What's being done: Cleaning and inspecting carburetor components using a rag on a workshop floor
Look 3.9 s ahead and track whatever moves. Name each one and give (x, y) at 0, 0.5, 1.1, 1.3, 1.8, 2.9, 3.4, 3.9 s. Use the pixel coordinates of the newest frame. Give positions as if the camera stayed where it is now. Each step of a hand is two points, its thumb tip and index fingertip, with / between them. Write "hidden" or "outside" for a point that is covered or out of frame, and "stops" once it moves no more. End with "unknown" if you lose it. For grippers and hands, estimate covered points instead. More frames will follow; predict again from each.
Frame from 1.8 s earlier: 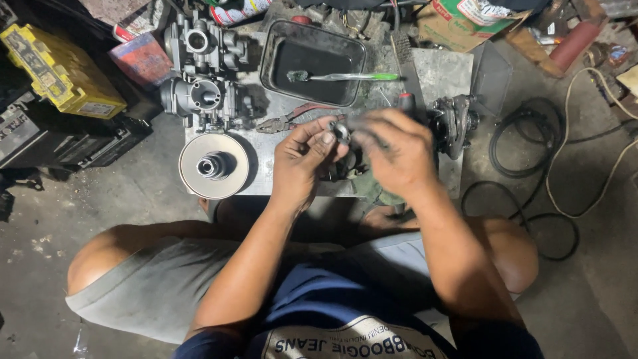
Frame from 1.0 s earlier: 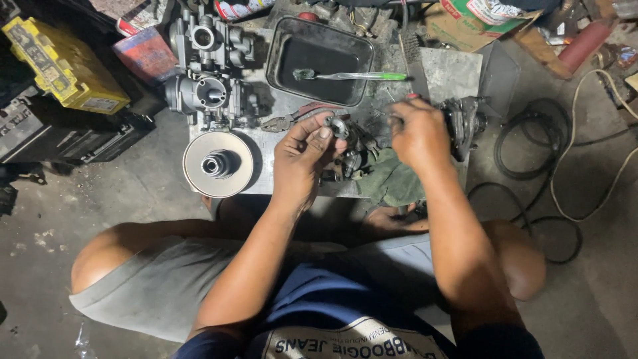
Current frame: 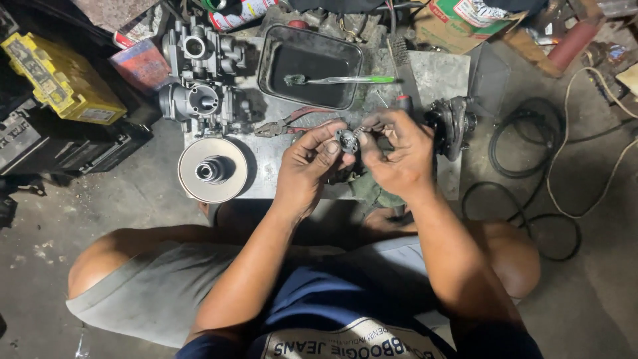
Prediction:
small metal carburetor cover: (346, 141) (326, 127) (343, 137) (341, 138) (340, 134) (338, 150) stops
left hand: (335, 144)/(339, 126) (314, 132)/(318, 114) (333, 141)/(337, 123) (332, 144)/(335, 127) (332, 142)/(332, 122) (355, 171)/(343, 139) (356, 175)/(342, 139) (350, 172)/(341, 144)
right hand: (362, 134)/(367, 123) (360, 125)/(360, 122) (356, 135)/(355, 130) (357, 136)/(353, 133) (347, 141)/(344, 140) (336, 160)/(340, 156) (339, 166)/(339, 158) (349, 170)/(344, 155)

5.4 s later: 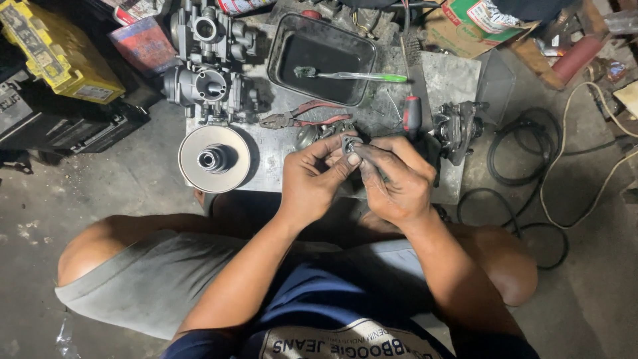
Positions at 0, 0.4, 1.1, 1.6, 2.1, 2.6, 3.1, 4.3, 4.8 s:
left hand: (356, 159)/(350, 136) (358, 164)/(352, 140) (356, 161)/(348, 137) (358, 159)/(353, 140) (352, 155)/(352, 138) (348, 153)/(351, 139) (345, 151)/(346, 136) (356, 154)/(355, 133) (345, 155)/(350, 130)
right hand: (363, 152)/(353, 152) (366, 150)/(362, 153) (363, 150)/(353, 150) (363, 153)/(355, 152) (357, 155)/(356, 156) (353, 155)/(353, 155) (351, 151)/(348, 149) (371, 143)/(368, 137) (372, 148)/(373, 143)

